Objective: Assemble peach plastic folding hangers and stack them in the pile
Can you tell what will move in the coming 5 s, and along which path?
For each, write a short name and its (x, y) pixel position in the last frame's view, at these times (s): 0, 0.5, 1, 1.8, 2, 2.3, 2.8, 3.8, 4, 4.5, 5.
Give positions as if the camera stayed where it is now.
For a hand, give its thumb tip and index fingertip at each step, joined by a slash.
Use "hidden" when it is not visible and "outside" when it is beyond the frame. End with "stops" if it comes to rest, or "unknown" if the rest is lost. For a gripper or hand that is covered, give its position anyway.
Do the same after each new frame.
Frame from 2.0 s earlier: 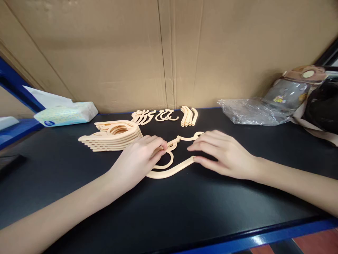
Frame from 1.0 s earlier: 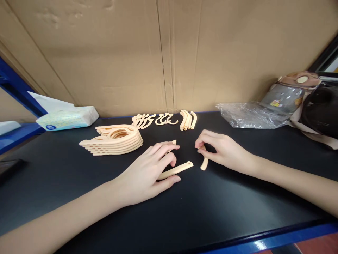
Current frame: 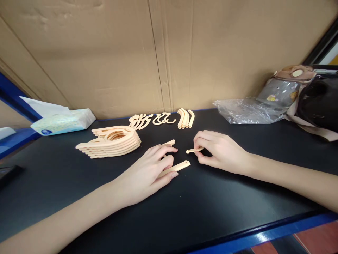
peach plastic folding hanger: (165, 165) (166, 164) (166, 163) (170, 166) (170, 166) (172, 165) (173, 165) (173, 165) (173, 165) (174, 167) (174, 168)
small peach forked hanger extension: (197, 150) (195, 150) (198, 147) (196, 157) (197, 158) (198, 157) (198, 157) (198, 157) (198, 157) (199, 160) (200, 162)
left hand: (176, 172)/(164, 179) (176, 170)/(167, 177) (175, 166)/(166, 175) (176, 171)/(171, 177) (176, 173)/(179, 174) (177, 172)/(178, 178) (176, 172)/(173, 178) (175, 173)/(173, 179) (175, 172)/(175, 178) (177, 174)/(175, 179) (177, 175)/(179, 178)
right hand: (198, 149)/(199, 154) (196, 151)/(198, 154) (196, 149)/(197, 153) (189, 166)/(194, 169) (189, 167)/(196, 171) (190, 167)/(207, 170) (190, 165)/(205, 171) (191, 166)/(205, 171) (191, 165)/(203, 172) (190, 166)/(206, 169) (192, 167)/(203, 168)

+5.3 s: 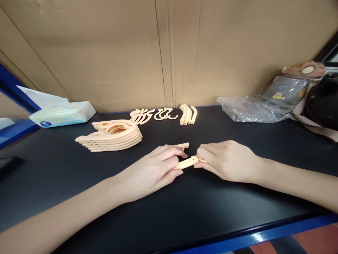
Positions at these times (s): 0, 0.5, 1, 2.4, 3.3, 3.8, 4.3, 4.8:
peach plastic folding hanger: (177, 164) (177, 165) (177, 165) (178, 166) (166, 161) (166, 163) (170, 161) (172, 159)
small peach forked hanger extension: (203, 160) (204, 160) (204, 161) (207, 163) (183, 156) (180, 164) (182, 171) hidden
left hand: (180, 171)/(181, 174) (180, 171)/(178, 176) (180, 172)/(180, 175) (180, 172)/(178, 176) (168, 153)/(170, 142) (169, 151)/(170, 140) (173, 158)/(177, 144) (176, 160)/(178, 138)
right hand: (196, 164)/(205, 163) (195, 166)/(208, 161) (196, 166)/(204, 165) (196, 166)/(207, 167) (198, 167)/(190, 172) (196, 188)/(195, 179) (200, 175)/(187, 181) (197, 163)/(179, 164)

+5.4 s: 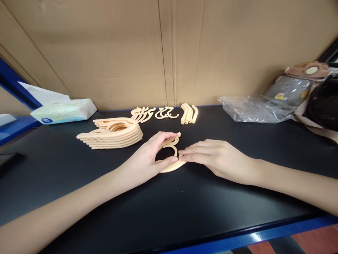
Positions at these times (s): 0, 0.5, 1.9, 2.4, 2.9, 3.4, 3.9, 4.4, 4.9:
peach plastic folding hanger: (174, 156) (177, 155) (187, 160) (182, 162) (183, 158) (182, 158) (179, 163) (131, 119) (108, 124)
small peach forked hanger extension: hidden (187, 149) (176, 150) (168, 165) (167, 163) (168, 164) hidden hidden hidden
left hand: (178, 158)/(179, 138) (168, 151)/(178, 149) (169, 160)/(181, 151) (179, 181)/(184, 143) (180, 176)/(181, 139) (179, 172)/(180, 139) (179, 181)/(184, 144) (137, 135)/(143, 106) (112, 130)/(118, 113)
right hand: (200, 157)/(181, 160) (200, 148)/(188, 149) (198, 147)/(195, 149) (196, 182)/(180, 154) (193, 153)/(201, 158) (194, 157)/(199, 160) (193, 165)/(196, 164) (198, 133)/(194, 139) (196, 141)/(192, 143)

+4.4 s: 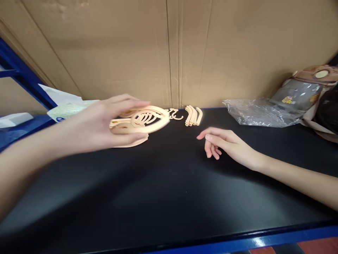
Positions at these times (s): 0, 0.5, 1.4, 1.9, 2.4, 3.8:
peach plastic folding hanger: (142, 120) (118, 124) stops
left hand: (146, 135)/(152, 108) (122, 130)/(127, 114) (125, 131)/(130, 115) (126, 129)/(130, 116) (124, 130)/(129, 113) (115, 137)/(120, 115)
right hand: (204, 135)/(199, 141) (201, 143)/(197, 145) (200, 146)/(196, 149) (201, 146)/(197, 149) stops

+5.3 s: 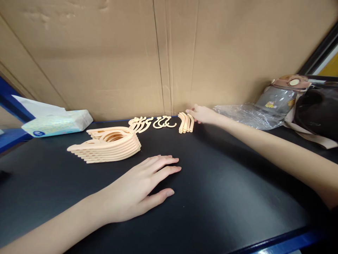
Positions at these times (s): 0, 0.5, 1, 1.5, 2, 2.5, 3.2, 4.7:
pair of curved peach hanger arms: (191, 122) (188, 125) (191, 122) (197, 123) (206, 124) (217, 144) (181, 179) (185, 170)
left hand: (171, 190)/(183, 171) (169, 193)/(181, 173) (169, 191)/(182, 172) (169, 192)/(181, 172) (169, 192)/(182, 173) (169, 191)/(180, 170) (167, 183)/(176, 177) (165, 178)/(173, 166)
right hand: (186, 110)/(191, 113) (175, 125)/(187, 126) (188, 119)/(190, 112) (194, 119)/(199, 115) (202, 124)/(206, 124) (213, 142)/(217, 142) (191, 188)/(195, 181) (175, 124)/(175, 126)

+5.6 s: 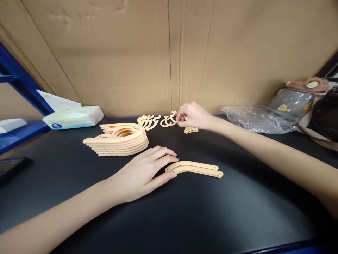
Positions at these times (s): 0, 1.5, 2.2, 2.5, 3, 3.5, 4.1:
peach plastic hanger hook: (174, 119) (176, 149) (176, 151) stops
left hand: (174, 173)/(180, 164) (174, 169)/(179, 158) (175, 169)/(180, 161) (175, 171)/(180, 162) (155, 146)/(162, 135) (97, 100)/(98, 103) (147, 123)/(142, 122)
right hand: (181, 123)/(179, 125) (181, 153)/(183, 154) stops

